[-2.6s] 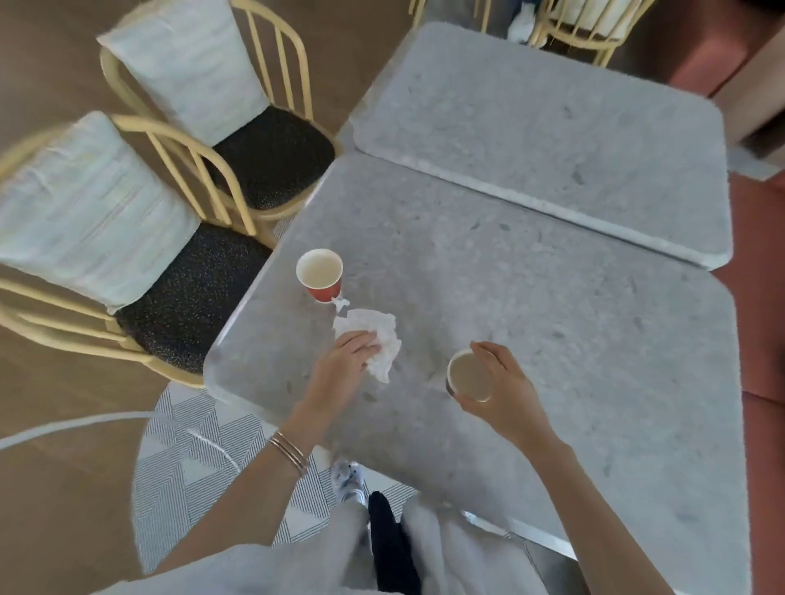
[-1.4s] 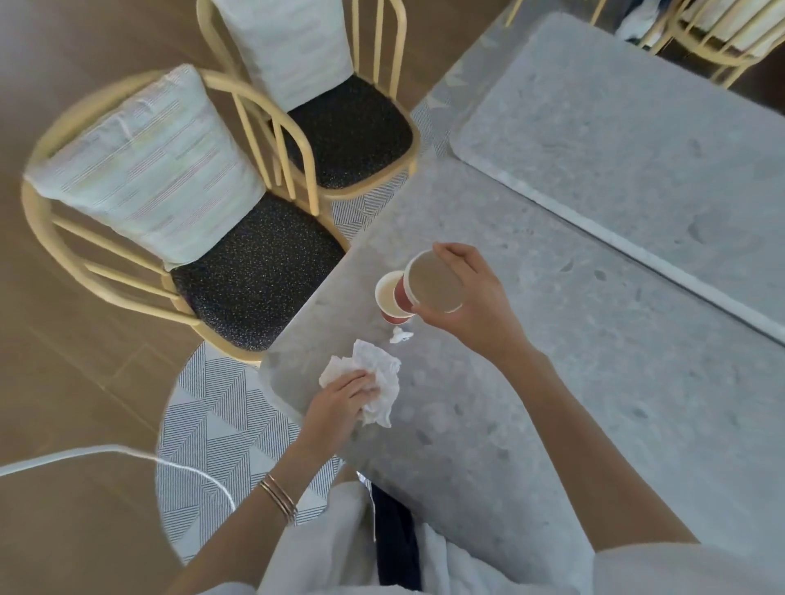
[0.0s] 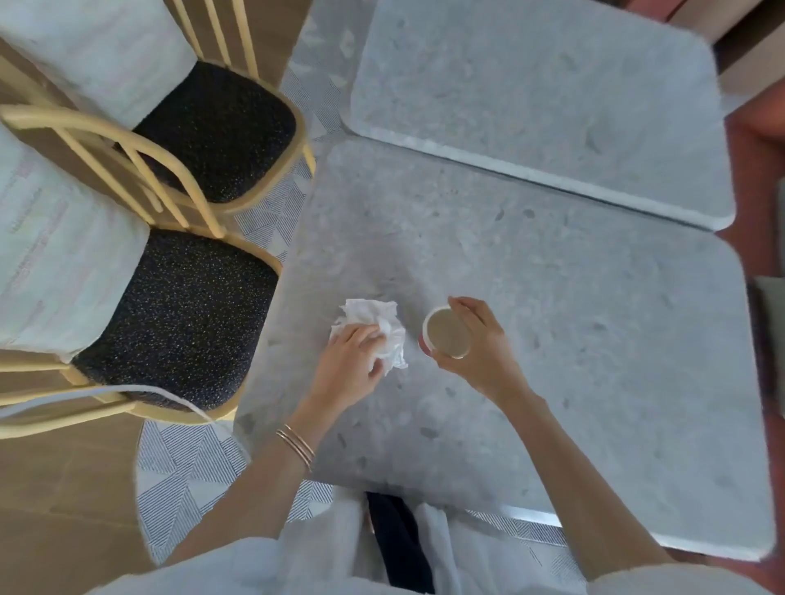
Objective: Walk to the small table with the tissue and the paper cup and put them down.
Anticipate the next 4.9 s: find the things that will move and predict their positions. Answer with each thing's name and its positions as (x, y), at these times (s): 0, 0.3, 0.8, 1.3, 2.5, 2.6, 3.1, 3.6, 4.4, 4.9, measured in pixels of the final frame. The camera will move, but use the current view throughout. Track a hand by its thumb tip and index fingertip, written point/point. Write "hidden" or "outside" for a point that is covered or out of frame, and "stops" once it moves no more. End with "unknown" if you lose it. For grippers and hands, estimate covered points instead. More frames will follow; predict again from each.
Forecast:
crumpled white tissue: (372, 331) (374, 333) (385, 381) (368, 459) outside outside outside hidden hidden hidden
red paper cup: (445, 332) (443, 343) (448, 375) (446, 415) outside outside hidden hidden hidden hidden
red paper cup: hidden hidden hidden (425, 419) outside outside outside hidden hidden hidden
left hand: (375, 366)/(380, 344) (376, 360)/(383, 342) (379, 431)/(394, 406) (381, 506)/(388, 481) outside outside outside unknown
right hand: (431, 352)/(450, 301) (428, 365)/(446, 311) (437, 398)/(446, 340) (443, 443)/(434, 380) outside outside unknown

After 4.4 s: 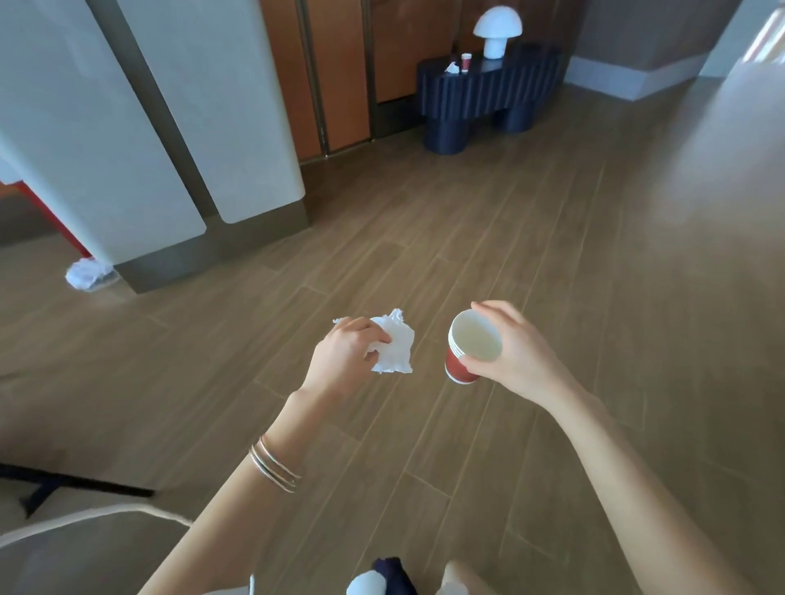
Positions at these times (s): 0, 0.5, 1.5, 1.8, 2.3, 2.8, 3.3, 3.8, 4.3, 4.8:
crumpled white tissue: (386, 341) (416, 253) (449, 154) (454, 146) (483, 110) (480, 102) (469, 73) (469, 64) (473, 53) (463, 41)
red paper cup: (472, 341) (484, 243) (491, 138) (493, 130) (516, 91) (509, 83) (495, 58) (494, 48) (495, 38) (483, 28)
red paper cup: (459, 368) (475, 262) (483, 151) (486, 140) (511, 100) (505, 90) (491, 65) (491, 55) (492, 44) (480, 33)
left hand: (365, 350)/(387, 338) (400, 258)/(416, 252) (439, 155)/(449, 153) (444, 146)/(455, 145) (474, 112)/(483, 110) (473, 103)/(479, 101) (463, 74)/(468, 73) (464, 65)/(468, 64) (469, 53)/(472, 53) (460, 41)/(463, 41)
right hand: (460, 355)/(471, 300) (475, 250)/(482, 216) (483, 143)/(491, 124) (486, 134)/(493, 117) (512, 94)/(515, 81) (506, 85)/(508, 73) (491, 61)/(495, 50) (491, 51)/(493, 42) (492, 40)/(493, 32) (480, 30)/(483, 22)

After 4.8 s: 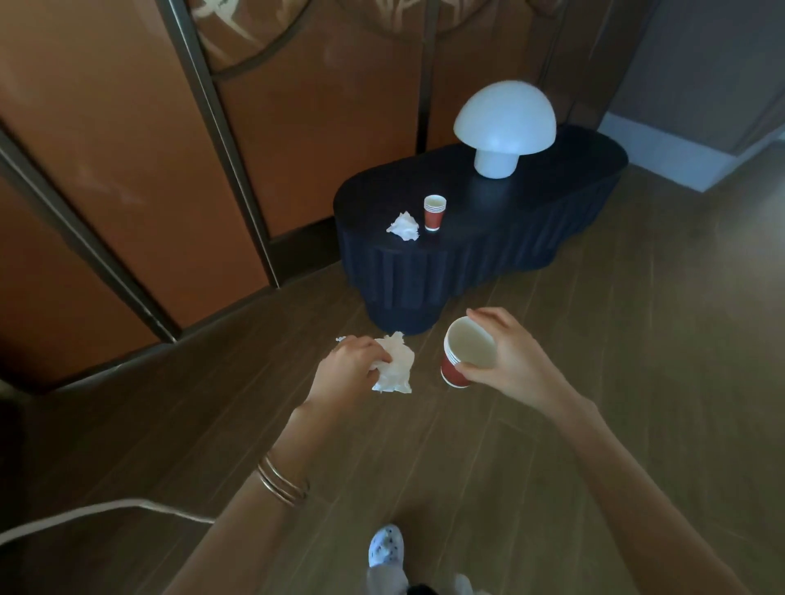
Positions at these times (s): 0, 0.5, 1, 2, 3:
crumpled white tissue: (388, 362) (379, 287) (401, 208) (408, 188) (407, 220)
red paper cup: (469, 347) (440, 265) (451, 181) (438, 157) (432, 199)
red paper cup: (454, 374) (429, 284) (443, 196) (430, 165) hidden
left hand: (371, 368)/(387, 356) (366, 287)/(380, 281) (391, 207)/(400, 204) (402, 185)/(410, 185) (400, 221)/(409, 221)
right hand: (454, 366)/(467, 308) (428, 277)/(439, 240) (442, 188)/(447, 164) (429, 161)/(440, 147) (427, 206)/(434, 190)

